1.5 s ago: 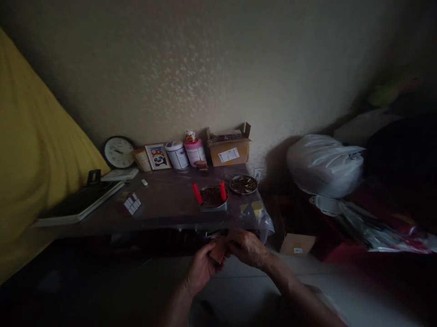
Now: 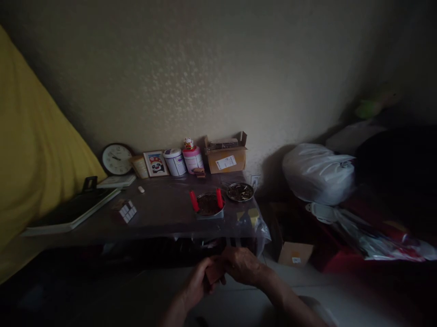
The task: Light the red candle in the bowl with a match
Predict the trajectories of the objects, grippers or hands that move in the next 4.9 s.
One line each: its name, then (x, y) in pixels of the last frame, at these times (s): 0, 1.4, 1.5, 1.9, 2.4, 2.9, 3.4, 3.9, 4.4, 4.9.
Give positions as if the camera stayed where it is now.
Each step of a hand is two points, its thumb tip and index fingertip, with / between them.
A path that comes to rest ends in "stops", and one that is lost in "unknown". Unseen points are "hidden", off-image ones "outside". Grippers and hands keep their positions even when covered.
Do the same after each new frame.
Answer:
small reddish-brown matchbox: (215, 272) (212, 265) (211, 264) (206, 254) (208, 254) (212, 249) (212, 247) (213, 248) (213, 248) (210, 243)
right hand: (225, 264)/(222, 263) (221, 257)/(220, 259) (222, 249)/(224, 252) (219, 249)/(218, 248) (211, 264)/(210, 254) (219, 246)/(220, 242) (227, 237)/(226, 239) (223, 244)/(219, 245) (223, 242)/(219, 243) (225, 234)/(222, 235)

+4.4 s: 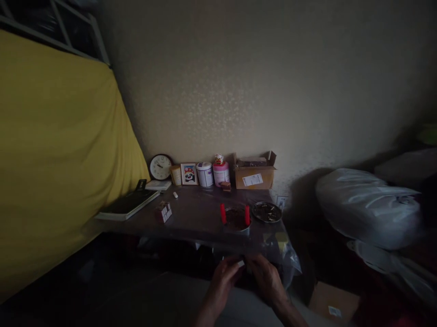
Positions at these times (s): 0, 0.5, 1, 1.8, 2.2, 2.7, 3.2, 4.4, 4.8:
small reddish-brown matchbox: (239, 264) (237, 258) (237, 253) (230, 256) (231, 260) stops
wooden match: (245, 260) (247, 255) (247, 248) (270, 238) (273, 234) (266, 226) (261, 220) (252, 206) (250, 205)
left hand: (239, 264)/(241, 259) (237, 257)/(238, 252) (236, 252)/(237, 250) (228, 252)/(228, 253) (227, 258)/(228, 259) stops
right hand: (249, 261)/(245, 261) (252, 252)/(249, 253) (260, 258)/(251, 252) (279, 240)/(274, 241) (277, 236)/(274, 234) (273, 228)/(270, 229) (269, 223)/(268, 223) (259, 207)/(258, 210) (257, 206)/(257, 210)

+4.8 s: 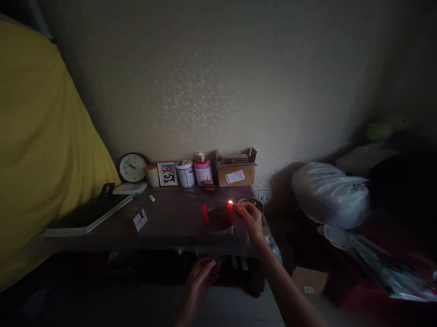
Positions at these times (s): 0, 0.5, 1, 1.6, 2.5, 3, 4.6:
small reddish-brown matchbox: (213, 264) (213, 264) (213, 264) (215, 263) (214, 262) (219, 263) (223, 270)
wooden match: (234, 203) (233, 204) (235, 203) (263, 210) (246, 206) hidden hidden
left hand: (211, 262)/(212, 260) (211, 261)/(211, 260) (210, 261)/(212, 261) (211, 263)/(212, 261) (210, 261)/(212, 262) (218, 268)/(217, 266) unknown
right hand: (240, 203)/(240, 207) (239, 204)/(238, 208) (241, 203)/(240, 207) (270, 208)/(268, 212) (251, 203)/(252, 203) (226, 266)/(223, 269) (224, 281)/(220, 273)

